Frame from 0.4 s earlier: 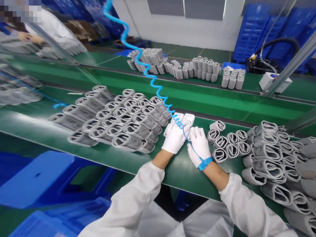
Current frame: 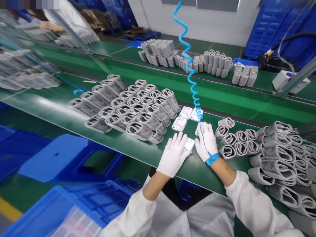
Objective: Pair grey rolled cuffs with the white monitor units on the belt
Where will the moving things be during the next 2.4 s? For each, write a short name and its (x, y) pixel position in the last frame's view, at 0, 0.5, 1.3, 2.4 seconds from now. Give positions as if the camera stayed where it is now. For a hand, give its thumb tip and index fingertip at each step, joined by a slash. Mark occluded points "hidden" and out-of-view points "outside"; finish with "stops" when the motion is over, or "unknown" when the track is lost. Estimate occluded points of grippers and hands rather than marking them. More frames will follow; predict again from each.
white monitor unit: (187, 145) (189, 130) (192, 127) (192, 128)
left hand: (187, 149)/(186, 135) (190, 134)/(187, 122) (194, 135)/(189, 121) (190, 149)/(185, 132)

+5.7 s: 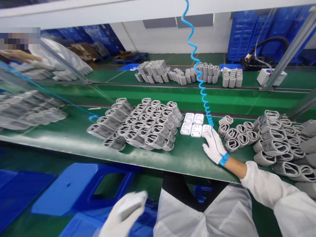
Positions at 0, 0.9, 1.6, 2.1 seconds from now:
right hand: (205, 144)/(202, 133) (201, 148)/(195, 142) (200, 150)/(193, 144) (202, 149)/(194, 141)

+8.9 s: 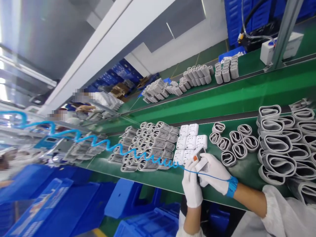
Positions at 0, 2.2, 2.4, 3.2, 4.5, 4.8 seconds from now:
white monitor unit: (200, 165) (193, 193) (196, 173) (203, 126) stops
white monitor unit: hidden (207, 210) (207, 214) (224, 220) (209, 216) (207, 204)
left hand: (193, 167)/(197, 159) (196, 202)/(194, 176) unknown
right hand: (197, 173)/(196, 161) (195, 207)/(193, 194) (199, 216)/(193, 203) (219, 232)/(203, 235) (200, 214)/(192, 207) (194, 195)/(198, 192)

